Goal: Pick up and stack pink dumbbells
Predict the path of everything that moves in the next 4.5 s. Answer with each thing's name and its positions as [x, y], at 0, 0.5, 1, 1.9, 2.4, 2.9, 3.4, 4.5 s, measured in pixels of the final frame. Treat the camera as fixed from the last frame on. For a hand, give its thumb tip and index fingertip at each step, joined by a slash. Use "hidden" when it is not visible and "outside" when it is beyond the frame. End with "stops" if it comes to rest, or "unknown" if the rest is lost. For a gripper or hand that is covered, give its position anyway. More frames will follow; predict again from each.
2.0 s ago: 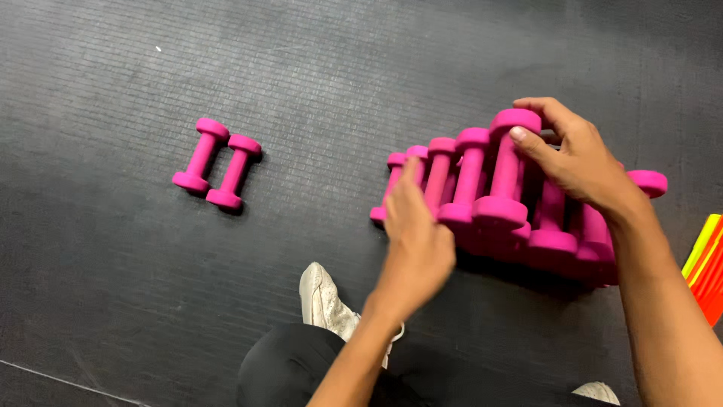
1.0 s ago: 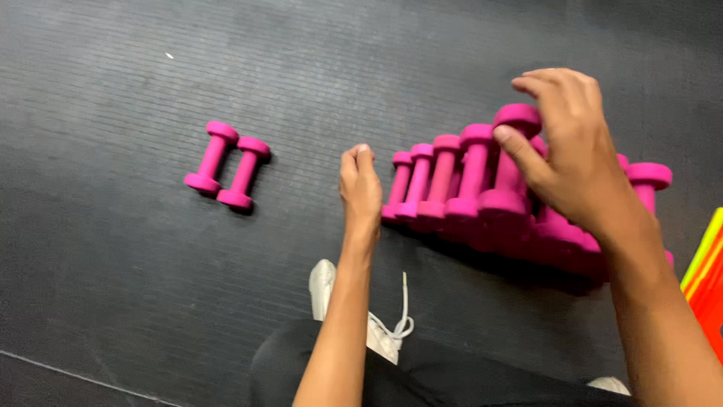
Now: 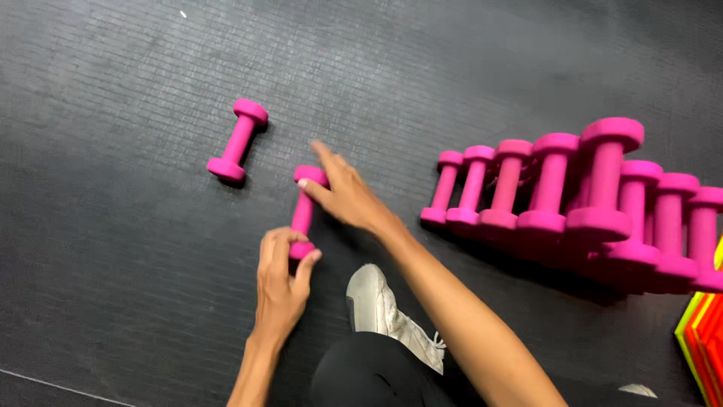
pink dumbbell: [304, 211] [615, 265] outside [674, 203] [687, 204] [645, 204] stops
pink dumbbell: hidden hidden hidden hidden hidden [513, 167] [515, 169] [466, 179]
left hand: [315, 252]/[306, 245] [550, 354]/[579, 310] outside [676, 258]/[672, 234] [706, 267]/[698, 221] [542, 191]/[539, 188] [551, 196]/[541, 197] [486, 205]/[493, 168]
right hand: [303, 183]/[311, 144] [599, 172]/[593, 140] outside [656, 160]/[647, 141] [673, 157]/[662, 133] [633, 167]/[633, 151] outside [674, 249]/[719, 250]

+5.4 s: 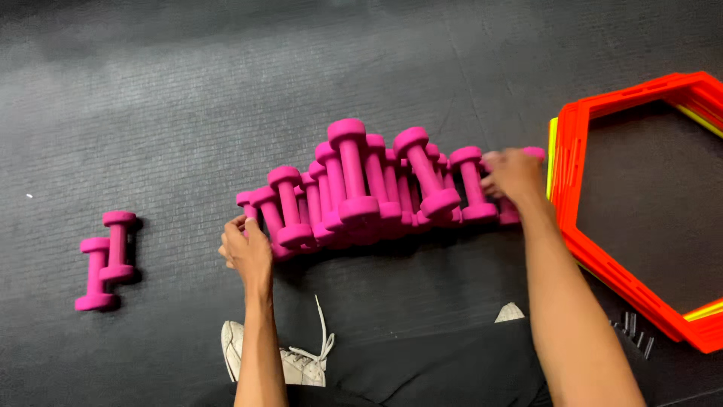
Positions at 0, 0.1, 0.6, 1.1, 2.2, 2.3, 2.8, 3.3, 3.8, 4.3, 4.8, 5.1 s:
pink dumbbell: [250, 217] [251, 219] [250, 221] [215, 214] [289, 205] [283, 208] [283, 210] [281, 209] [287, 199] [282, 207] [289, 208] [289, 209]
pink dumbbell: [533, 176] [531, 178] [528, 178] [508, 155] [460, 176] stops
pink dumbbell: [487, 189] [487, 189] [487, 189] [487, 189] [503, 188] [503, 188] [504, 183] stops
left hand: [250, 222]/[246, 221] [247, 229]/[240, 225] [255, 238]/[250, 237] [225, 227]/[233, 229] [299, 220]/[282, 195] [292, 217]/[277, 199] [293, 229]/[276, 200] [289, 214]/[270, 204] [298, 216]/[281, 203] [296, 225]/[283, 228] [300, 223]/[285, 220] [300, 222]/[285, 221]
right hand: [476, 163]/[486, 174] [528, 162]/[538, 166] [517, 190]/[541, 184] [504, 164]/[519, 185] [487, 182]/[503, 181] [492, 187]/[510, 184] [502, 188]/[504, 190] [492, 178]/[514, 180] [451, 173]/[469, 166] [465, 129]/[473, 118] [411, 179]/[419, 179] [397, 177]/[407, 189]

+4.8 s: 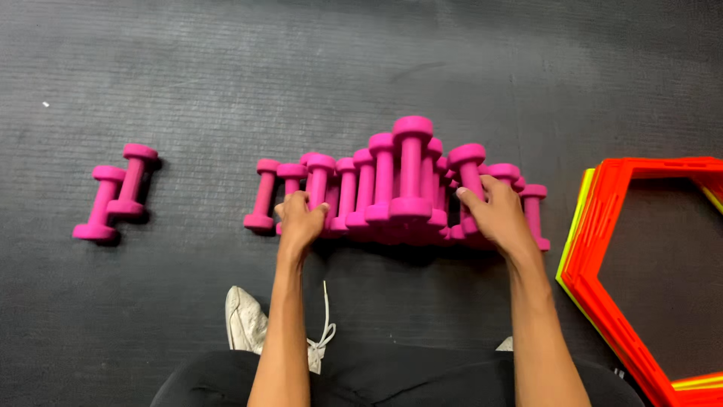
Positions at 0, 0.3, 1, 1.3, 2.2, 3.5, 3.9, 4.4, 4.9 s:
pink dumbbell: [317, 189] [318, 189] [301, 174] [306, 175] [343, 167] [497, 192] stops
pink dumbbell: [290, 196] [290, 196] hidden hidden hidden [289, 195] [288, 194] [272, 195] [275, 202]
left hand: [327, 207]/[310, 200] [328, 206]/[311, 201] [314, 187]/[304, 178] [318, 186]/[314, 180] [359, 188]/[358, 173] [304, 200]/[289, 190] [299, 193]/[286, 202] [275, 216]/[264, 202] [303, 212]/[269, 199]
right hand: [460, 193]/[465, 195] [449, 188]/[453, 201] [483, 185]/[479, 184] [455, 191]/[465, 207] [523, 162]/[506, 159] [491, 180]/[497, 191] [484, 173]/[492, 186] stops

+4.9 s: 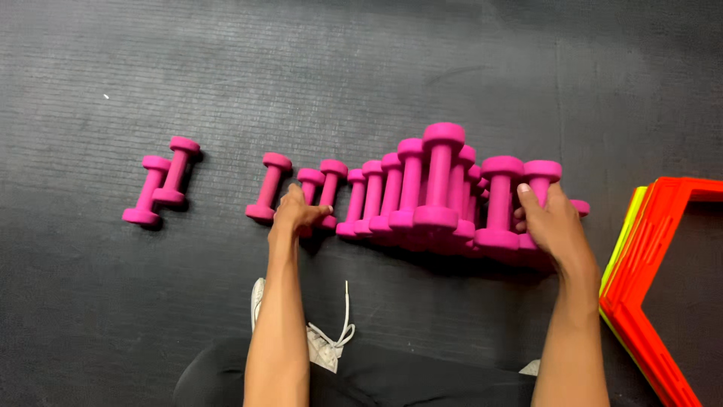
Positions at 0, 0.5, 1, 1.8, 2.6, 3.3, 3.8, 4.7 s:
pink dumbbell: [538, 201] [539, 203] [539, 202] [538, 204] [476, 179] [496, 194] stops
left hand: [332, 210]/[300, 195] [340, 211]/[303, 201] [314, 197]/[302, 202] [320, 193]/[302, 205] [333, 194]/[306, 202] [333, 195]/[300, 198] [345, 200]/[306, 196] [352, 187]/[328, 170]
right hand: [523, 188]/[526, 197] [520, 190]/[527, 200] [521, 190]/[529, 202] [520, 194]/[526, 206] [470, 191]/[464, 176] [474, 209]/[491, 199] [395, 199]/[421, 169] [400, 198]/[416, 181]

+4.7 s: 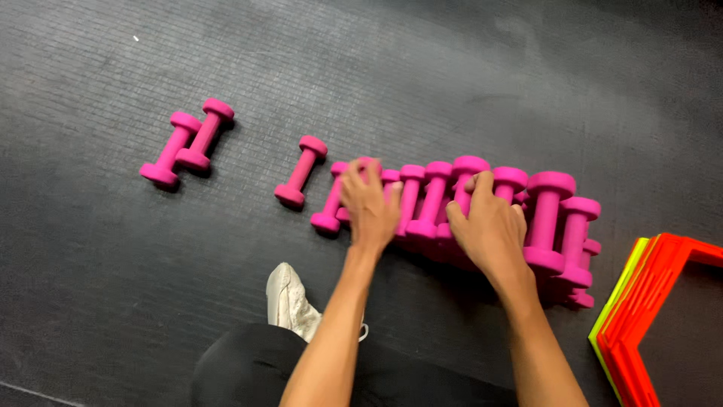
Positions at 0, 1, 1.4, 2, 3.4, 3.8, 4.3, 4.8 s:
pink dumbbell: [360, 190] [359, 192] [359, 192] [359, 192] [366, 207] stops
left hand: [398, 186]/[376, 163] [419, 205]/[406, 193] [414, 205]/[391, 193] [406, 197]/[388, 192] [365, 205]/[363, 202] [370, 209]/[360, 203] [373, 210]/[366, 207] [379, 209]/[357, 200]

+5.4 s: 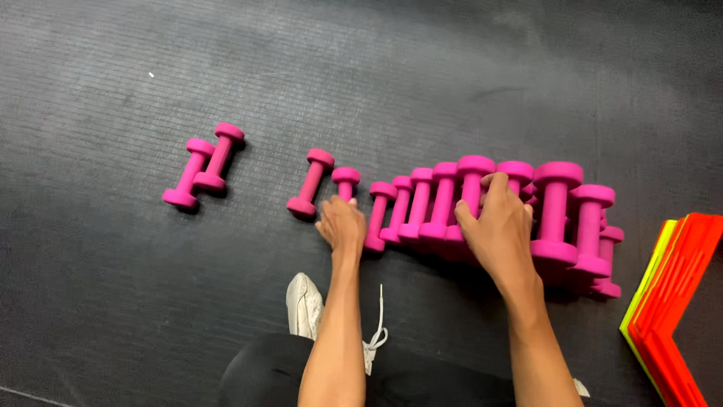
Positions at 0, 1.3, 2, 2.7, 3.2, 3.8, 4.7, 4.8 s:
pink dumbbell: [343, 200] [386, 197] [386, 198] [393, 197] stops
reddish-pink dumbbell: [311, 183] [311, 183] [311, 183] [312, 181] [401, 177] [420, 195] [428, 184] [428, 184]
left hand: [352, 201]/[341, 204] [398, 201]/[377, 188] [396, 185]/[365, 179] [315, 197]/[300, 194] [400, 192]/[385, 199] [417, 191]/[393, 186] [229, 180]/[208, 167] [231, 181]/[218, 175]
right hand: [463, 204]/[483, 186] [462, 199]/[485, 182] [457, 202]/[485, 175] [473, 206]/[497, 180] [468, 211]/[488, 189] [467, 211]/[484, 192] [448, 203]/[454, 184] [455, 201]/[461, 179]

